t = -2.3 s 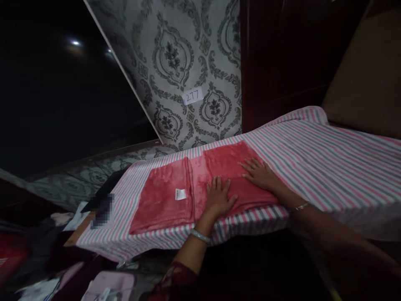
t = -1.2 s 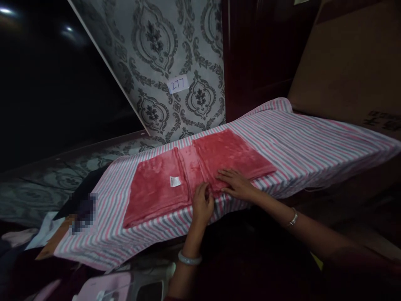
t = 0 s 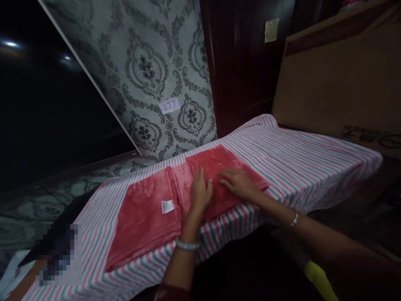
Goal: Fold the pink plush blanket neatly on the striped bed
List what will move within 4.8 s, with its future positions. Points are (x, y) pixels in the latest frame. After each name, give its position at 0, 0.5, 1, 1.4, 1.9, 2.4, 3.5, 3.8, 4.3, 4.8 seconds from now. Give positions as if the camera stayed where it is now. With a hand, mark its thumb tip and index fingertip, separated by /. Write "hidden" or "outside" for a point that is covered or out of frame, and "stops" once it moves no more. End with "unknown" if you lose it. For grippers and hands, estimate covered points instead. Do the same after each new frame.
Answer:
left hand: (208, 179)/(204, 168) (210, 175)/(201, 169) (203, 165)/(193, 162) (203, 169)/(198, 168) (171, 191)/(170, 191) (170, 183)/(171, 184) (170, 171)/(168, 167) (182, 186)/(174, 180) (183, 192)/(177, 184) (197, 202)/(195, 191)
right hand: (220, 181)/(216, 175) (228, 181)/(227, 172) (212, 190)/(208, 178) (213, 189)/(210, 178) (212, 187)/(210, 177) (212, 188)/(209, 177) (213, 189)/(211, 178) (213, 189)/(210, 178) (211, 200)/(206, 189) (230, 185)/(224, 178)

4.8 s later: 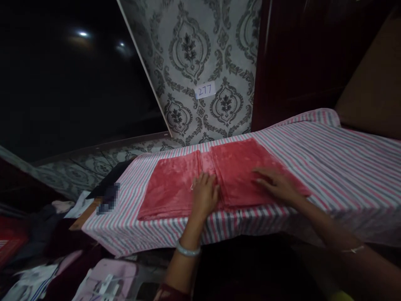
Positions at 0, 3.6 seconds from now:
pink plush blanket: (214, 176) (167, 195)
left hand: (218, 186)/(217, 177) (161, 214)/(165, 218)

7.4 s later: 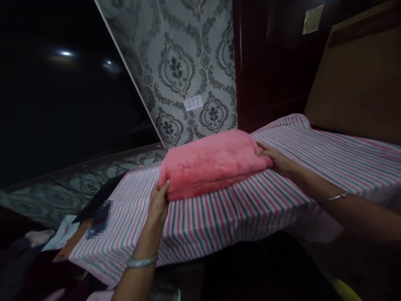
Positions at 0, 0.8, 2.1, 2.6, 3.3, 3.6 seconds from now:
pink plush blanket: (214, 164) (214, 181) (218, 180) (219, 181) (214, 184) (214, 184)
left hand: (174, 181)/(171, 178) (184, 194)/(178, 190) (185, 203)/(182, 211) (184, 205)/(181, 217) (197, 170)/(188, 162) (198, 168)/(189, 163)
right hand: (254, 153)/(246, 146) (261, 186)/(246, 175) (256, 179)/(260, 181) (259, 179)/(263, 183) (227, 155)/(227, 148) (218, 159)/(219, 153)

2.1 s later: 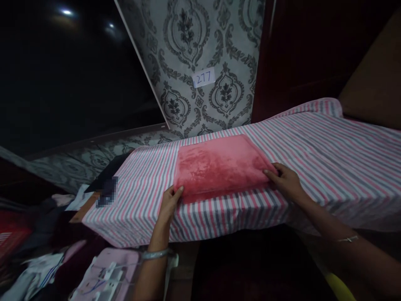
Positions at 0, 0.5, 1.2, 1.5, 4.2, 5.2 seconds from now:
left hand: (184, 187)/(181, 194) (184, 188)/(180, 199) (200, 155)/(191, 145) (202, 153)/(193, 147) (199, 158)/(187, 154) (210, 151)/(206, 146)
right hand: (264, 169)/(268, 172) (267, 170)/(270, 175) (235, 141)/(236, 133) (224, 145)/(226, 138) (227, 152)/(228, 145) (214, 149)/(212, 145)

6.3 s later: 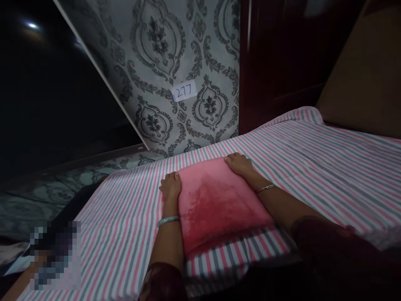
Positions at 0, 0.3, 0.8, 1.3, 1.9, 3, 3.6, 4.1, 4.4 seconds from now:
left hand: (175, 173)/(175, 174) (176, 174)/(176, 173) (215, 210)/(208, 190) (209, 216)/(199, 197) (185, 237)/(178, 214) (211, 203)/(204, 188) (177, 205)/(177, 198) (197, 172)/(194, 167) (183, 171)/(181, 176)
right hand: (225, 158)/(228, 159) (226, 157)/(227, 158) (219, 205)/(211, 189) (233, 204)/(228, 187) (256, 216)/(249, 189) (214, 196)/(207, 184) (231, 174)/(228, 170) (207, 168)/(208, 166) (212, 162)/(214, 165)

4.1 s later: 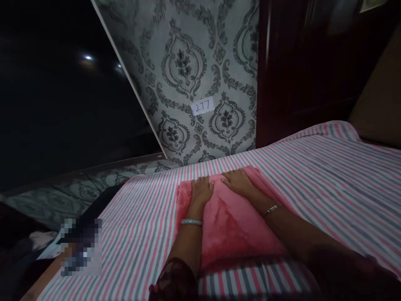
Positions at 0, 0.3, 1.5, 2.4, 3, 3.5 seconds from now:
left hand: (212, 182)/(209, 177) (198, 180)/(196, 185) (179, 184)/(181, 188) (196, 199)/(190, 186) (203, 219)/(204, 206) (202, 219)/(204, 206)
right hand: (222, 179)/(223, 177) (228, 173)/(230, 176) (238, 169)/(238, 172) (245, 188)/(240, 176) (272, 204)/(270, 188) unknown

